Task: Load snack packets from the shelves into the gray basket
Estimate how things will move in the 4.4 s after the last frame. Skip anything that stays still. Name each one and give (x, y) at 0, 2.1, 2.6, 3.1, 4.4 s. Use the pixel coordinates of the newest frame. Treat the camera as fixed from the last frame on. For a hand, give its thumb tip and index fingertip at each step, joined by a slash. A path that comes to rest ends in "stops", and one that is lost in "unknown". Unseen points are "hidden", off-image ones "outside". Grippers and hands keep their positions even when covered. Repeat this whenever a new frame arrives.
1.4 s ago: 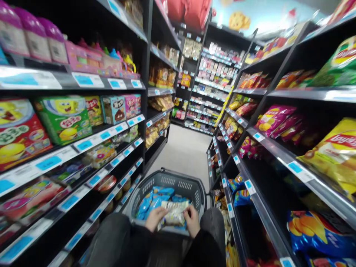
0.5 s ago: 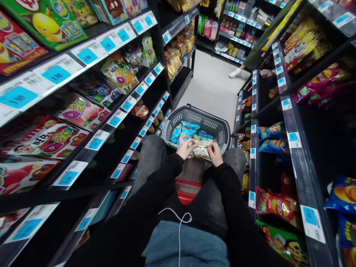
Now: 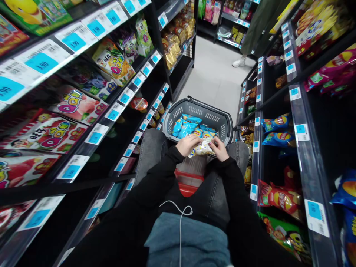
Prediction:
white and yellow snack packet: (203, 147) hidden (197, 135) stops
white and yellow snack packet: hidden hidden (244, 142) hidden (199, 138)
left hand: (201, 144)/(202, 144) (191, 154)/(186, 146) (190, 155)/(185, 146) (189, 154)/(185, 146) (195, 131)/(192, 127)

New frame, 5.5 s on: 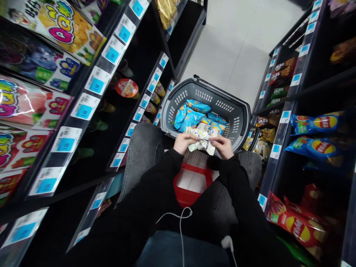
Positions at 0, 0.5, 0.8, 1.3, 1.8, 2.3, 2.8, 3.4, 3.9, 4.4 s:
white and yellow snack packet: (201, 140) (201, 139) (201, 138) (203, 139) (202, 139) (205, 142) (204, 141) (213, 146) (203, 131) hidden
left hand: (199, 141)/(199, 139) (195, 139)/(199, 138) (196, 135)/(191, 129) (198, 138)/(195, 137) (199, 140)/(198, 133) (199, 143)/(197, 135) (196, 135)/(200, 139) (210, 157)/(218, 153) (204, 161)/(206, 155) (201, 163)/(201, 154)
right hand: (211, 142)/(209, 140) (211, 141)/(213, 138) (212, 140)/(217, 138) (207, 142)/(211, 136) (214, 140)/(211, 137) (209, 148)/(209, 139) (216, 140)/(211, 140) (223, 139)/(217, 138) (202, 133)/(203, 130) unknown

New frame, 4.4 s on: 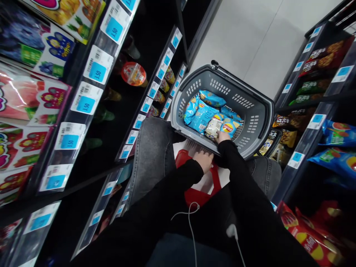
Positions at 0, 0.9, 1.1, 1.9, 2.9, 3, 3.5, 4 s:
white and yellow snack packet: hidden hidden hidden (277, 147) (226, 143) (225, 142) (222, 145) (220, 144)
left hand: (213, 166)/(213, 155) (211, 165)/(211, 154) (209, 163)/(210, 153) (206, 161)/(206, 152) (217, 140)/(216, 139) (217, 142)/(216, 136) (220, 143)/(218, 132) (220, 146)/(215, 143)

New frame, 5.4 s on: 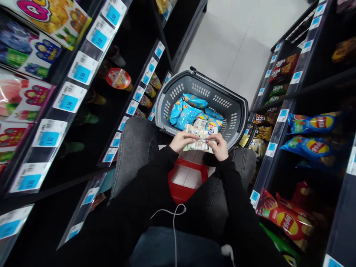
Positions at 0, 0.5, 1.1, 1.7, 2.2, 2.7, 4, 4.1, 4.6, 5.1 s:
white and yellow snack packet: (198, 138) (198, 137) (204, 135) (203, 128) (198, 128) (200, 123) stops
white and yellow snack packet: hidden hidden hidden hidden hidden hidden (257, 151) (258, 156) (218, 126) (203, 136)
left hand: (196, 140)/(199, 138) (199, 141)/(195, 139) (194, 132)/(198, 128) (192, 153)/(191, 147) (193, 153)/(192, 147) (192, 152)/(191, 146) (193, 151)/(191, 145) (194, 148)/(191, 145) (205, 150)/(202, 127) (193, 127)/(189, 129)
right hand: (206, 140)/(207, 140) (202, 140)/(210, 140) (216, 134)/(215, 133) (210, 126)/(210, 125) (196, 135)/(196, 127) (192, 128)/(194, 125) (251, 154)/(248, 156) (255, 164)/(253, 162) (234, 132)/(232, 131) unknown

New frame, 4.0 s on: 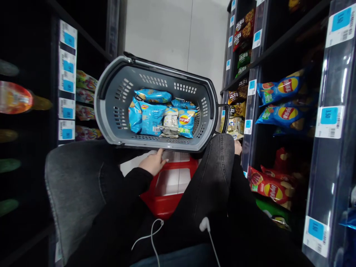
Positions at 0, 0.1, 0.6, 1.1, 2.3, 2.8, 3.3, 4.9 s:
white and yellow snack packet: (236, 133) (237, 139) (179, 127) (166, 143) (158, 142) (160, 141) (165, 135) (178, 136)
left hand: (167, 158)/(164, 152) (165, 156)/(162, 152) (172, 160)/(161, 133) (145, 139)/(147, 139) (151, 145)/(146, 145) (150, 143)/(142, 139) (146, 141)/(142, 132) (163, 151)/(166, 147)
right hand: (230, 139)/(229, 140) (236, 148)/(234, 147) (195, 133)/(194, 130) unknown

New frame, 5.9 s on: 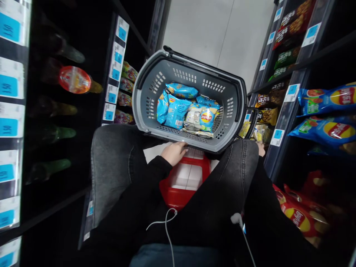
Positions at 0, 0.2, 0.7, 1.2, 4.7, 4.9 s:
white and yellow snack packet: (260, 138) (263, 143) (197, 126) (192, 135) (200, 130) (200, 130)
white and yellow snack packet: hidden hidden hidden hidden (261, 127) (268, 123)
left hand: (186, 150)/(189, 146) (187, 149)/(190, 146) (173, 146)/(169, 117) (182, 144)/(184, 136) (188, 148)/(188, 147) (189, 146)/(190, 143)
right hand: (255, 140)/(248, 144) (267, 150)/(262, 149) (212, 137)/(215, 135) (201, 144)/(203, 139) (258, 131)/(257, 132) (273, 129)/(271, 124)

